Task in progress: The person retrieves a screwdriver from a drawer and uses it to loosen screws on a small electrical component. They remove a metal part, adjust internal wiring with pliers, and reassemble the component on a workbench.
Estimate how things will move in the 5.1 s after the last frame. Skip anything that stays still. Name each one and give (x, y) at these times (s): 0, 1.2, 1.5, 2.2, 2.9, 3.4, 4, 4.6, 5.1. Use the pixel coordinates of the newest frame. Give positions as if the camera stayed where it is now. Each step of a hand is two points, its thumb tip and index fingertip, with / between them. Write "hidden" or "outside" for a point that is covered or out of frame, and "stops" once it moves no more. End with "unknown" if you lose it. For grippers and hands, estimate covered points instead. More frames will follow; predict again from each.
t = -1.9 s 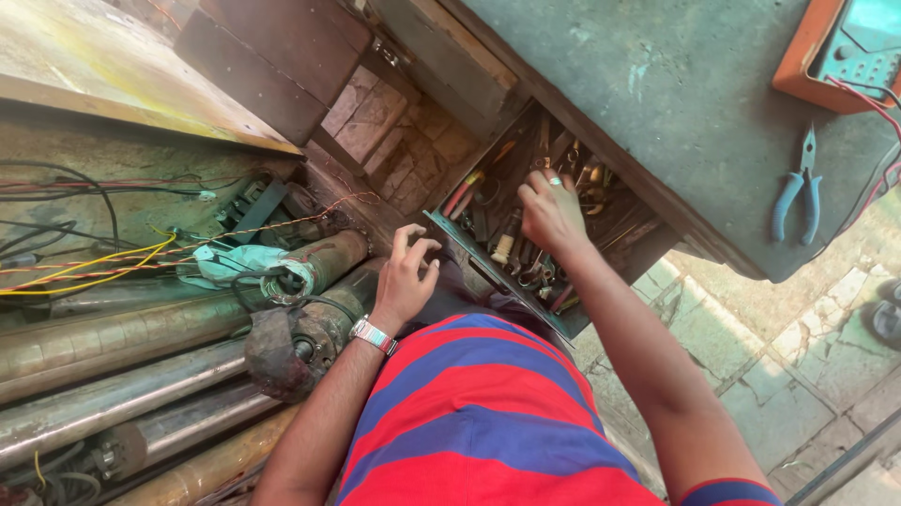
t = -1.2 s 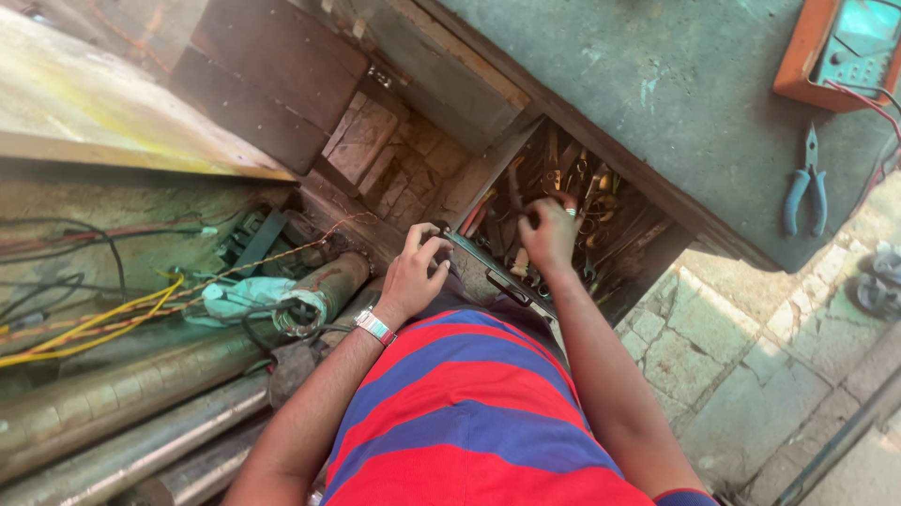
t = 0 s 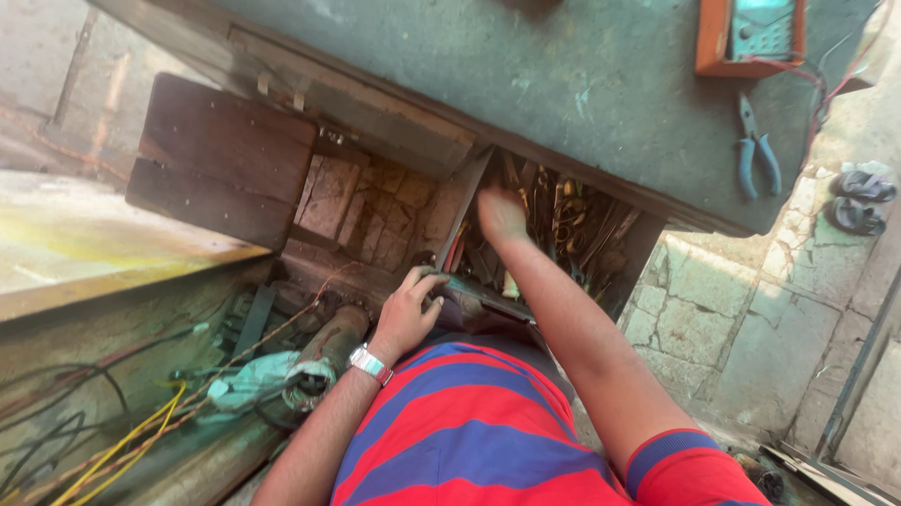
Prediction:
yellow and pink toothbrush: (458, 249) (463, 117) outside stops
green-handled screwdriver: hidden hidden hidden hidden outside outside outside (601, 73) (594, 81)
left hand: (444, 299)/(449, 277) (469, 297)/(471, 299) (465, 296)/(466, 300) (453, 298)/(461, 297) (561, 213)/(586, 205) (772, 162)/(846, 62) unknown
right hand: (483, 189)/(480, 181) (489, 135)/(507, 129) (449, 209)/(470, 214) (517, 319)/(504, 311) (654, 173)/(648, 158) outside outside (588, 104)/(618, 63) (596, 122)/(601, 78)

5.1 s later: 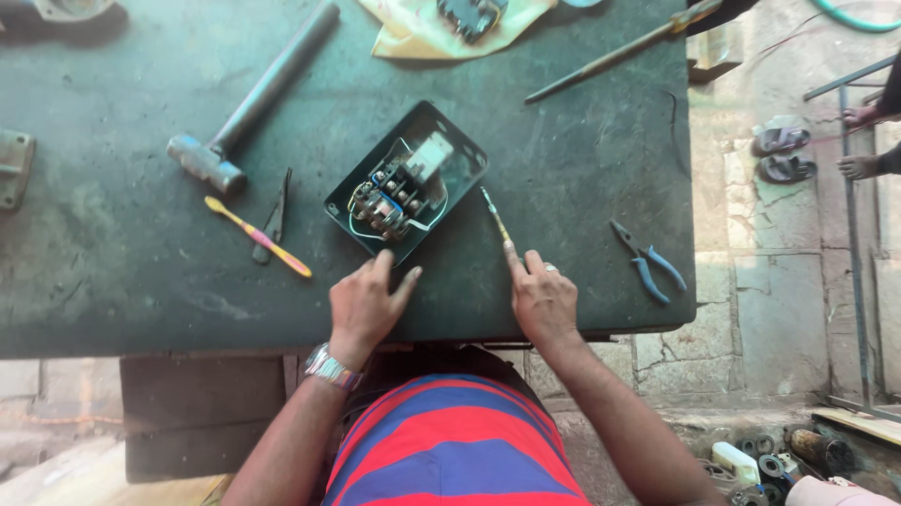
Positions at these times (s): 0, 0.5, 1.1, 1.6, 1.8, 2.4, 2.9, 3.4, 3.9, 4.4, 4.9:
green-handled screwdriver: (507, 240) (561, 233) (606, 242) (584, 232) (579, 234) (566, 226) (542, 249) (452, 235) (475, 254) (440, 266) (407, 268)
black electrical starter box: (407, 184) (388, 218) (420, 220) (440, 229) (440, 229) (428, 254) (429, 261) stops
contact block with metal plate: (428, 157) (416, 209) (442, 232) (450, 253) (450, 253) (449, 274) (454, 277) (458, 278) (459, 281) stops
left hand: (417, 270)/(389, 269) (336, 260)/(311, 242) (342, 209)/(350, 175) (400, 156)/(406, 126) (405, 220)/(392, 207) (391, 267)/(382, 266) (388, 279)/(381, 279) (398, 276)/(388, 274) (405, 274)/(391, 277) (411, 268)/(392, 278) (402, 275)/(393, 276)
right hand: (522, 276)/(510, 241) (569, 259)/(556, 236) (610, 277)/(607, 246) (586, 245)/(611, 226) (583, 240)/(617, 221) (585, 229)/(619, 204) (580, 243)/(602, 223) (464, 214)/(487, 203) (479, 242)/(505, 235) (461, 283)/(455, 249) (404, 265)/(409, 284)

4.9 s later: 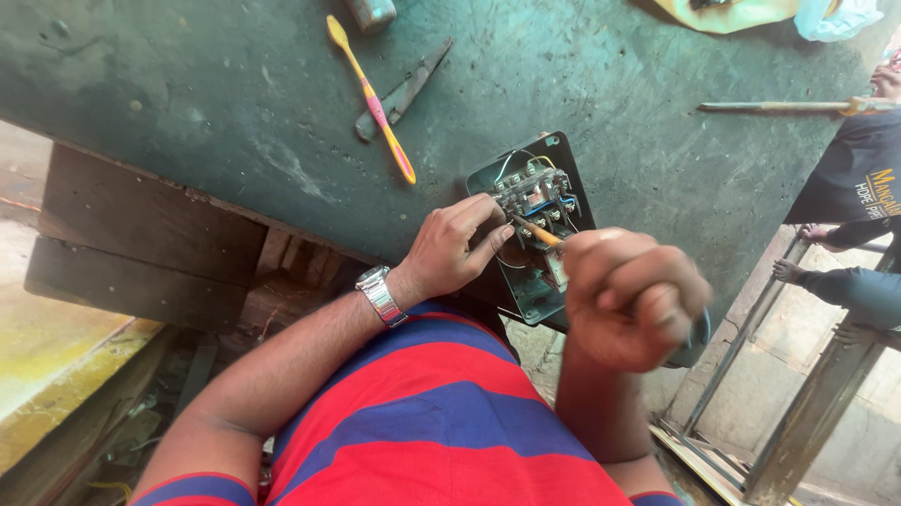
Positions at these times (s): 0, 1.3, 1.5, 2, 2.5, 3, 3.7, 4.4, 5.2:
green-handled screwdriver: (574, 253) (665, 254) (710, 267) (601, 241) (590, 241) (565, 240) (571, 230) (577, 220) (587, 213)
left hand: (509, 232)/(495, 227) (504, 259)/(494, 231) (492, 257)/(488, 223) (476, 201)/(501, 186) (481, 206)/(494, 193) (476, 205)/(494, 184) (478, 199)/(489, 179) (482, 196)/(489, 180) (477, 203)/(482, 185)
right hand: (671, 293)/(621, 295) (700, 278)/(764, 255) (746, 304)/(824, 289) (642, 250)/(670, 222) (606, 245)/(639, 228) (554, 253)/(580, 246) (545, 224)/(522, 235) (547, 231)/(578, 208) (580, 221)/(609, 190)

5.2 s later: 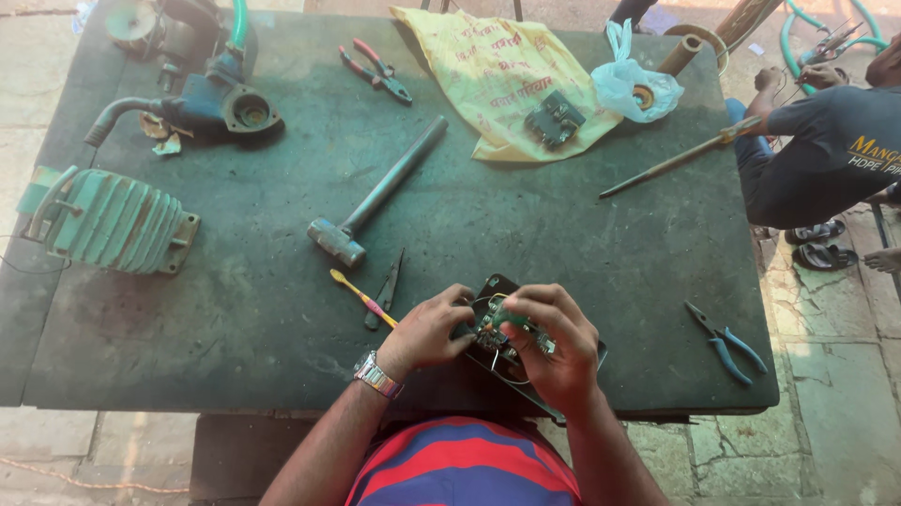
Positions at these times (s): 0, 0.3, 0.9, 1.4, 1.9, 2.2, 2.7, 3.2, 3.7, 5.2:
green-handled screwdriver: (503, 318) (546, 314) (588, 306) (618, 332) (629, 362) (625, 366) (613, 372) (607, 370) (616, 373) (602, 390)
black electrical starter box: (527, 347) (527, 347) (527, 347) (534, 349) (547, 349) (544, 350) (541, 350) (542, 353) (539, 355) (535, 357)
contact block with metal plate: hidden (557, 361) (559, 363) (552, 372) (553, 374) (552, 377) (552, 376) (550, 375) (552, 377) (556, 384)
left hand: (471, 341)/(469, 327) (474, 329)/(472, 319) (476, 332)/(479, 300) (466, 314)/(490, 288) (554, 343)/(562, 304) (546, 341)/(555, 307) (536, 331)/(539, 318) (537, 328)/(535, 317) (533, 324)/(532, 311) (528, 379)/(553, 373)
right hand: (503, 325)/(505, 298) (588, 300)/(573, 285) (597, 310)/(638, 288) (627, 339)/(691, 318) (626, 367)/(690, 365) (622, 373)/(684, 372) (641, 409)/(653, 385) (677, 396)/(644, 404) (677, 402)/(659, 391) (659, 395)/(641, 403)

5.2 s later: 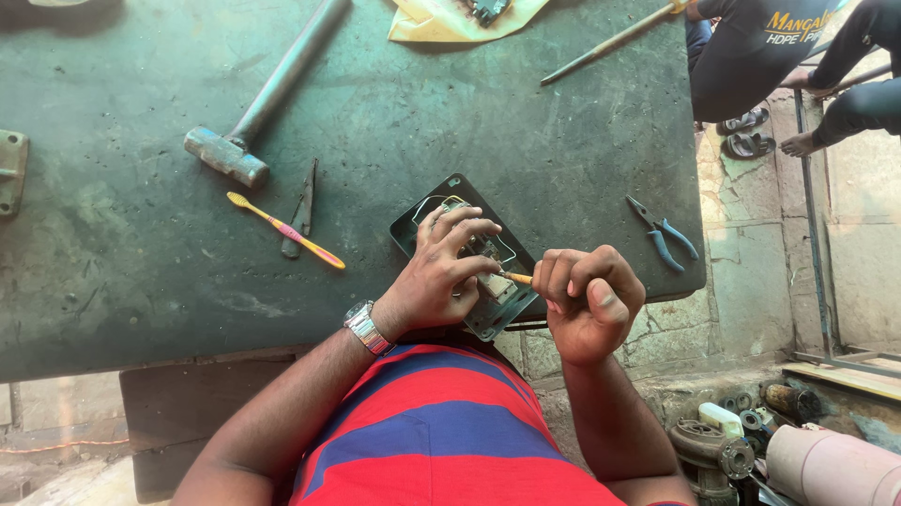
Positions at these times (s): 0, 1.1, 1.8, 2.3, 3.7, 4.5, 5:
green-handled screwdriver: (542, 284) (520, 270) (527, 269) (532, 249) (541, 253) (543, 250) (564, 255)
black electrical starter box: (469, 257) (470, 256) (469, 257) (480, 237) stops
contact block with metal plate: (497, 285) (495, 279) (494, 281) (492, 263) stops
left hand: (468, 284)/(493, 274) (429, 265)/(442, 233) (417, 267)/(378, 222) (427, 203)/(414, 156) (501, 291)/(504, 228) stops
right hand: (600, 281)/(582, 292) (531, 281)/(539, 248) (552, 289)/(551, 261) (541, 258)/(553, 227) (556, 266)/(556, 232) (558, 264)/(560, 231) (577, 257)/(593, 233)

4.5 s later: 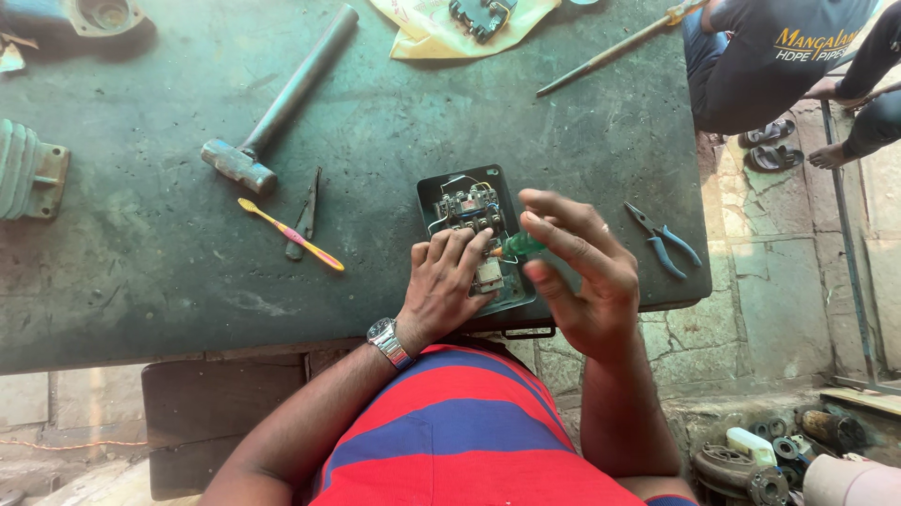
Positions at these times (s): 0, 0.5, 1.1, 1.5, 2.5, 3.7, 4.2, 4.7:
green-handled screwdriver: (514, 246) (534, 250) (596, 246) hidden hidden hidden hidden hidden
contact block with metal plate: (489, 271) (489, 271) (489, 271) (490, 265) (495, 268) (527, 278) (498, 248) (480, 235)
left hand: (495, 297)/(488, 230) (498, 296)/(490, 233) (498, 296)/(494, 234) (501, 299)/(492, 226) (449, 221)/(448, 191) (521, 323)/(515, 266) (490, 280)/(481, 218) (490, 263)/(473, 205)
right hand: (530, 260)/(529, 227) (547, 253)/(559, 229) (629, 254)/(648, 229) (508, 285)/(504, 226) (503, 297)/(489, 238) (511, 306)/(540, 301) (490, 293)/(514, 263) (491, 291)/(498, 226)

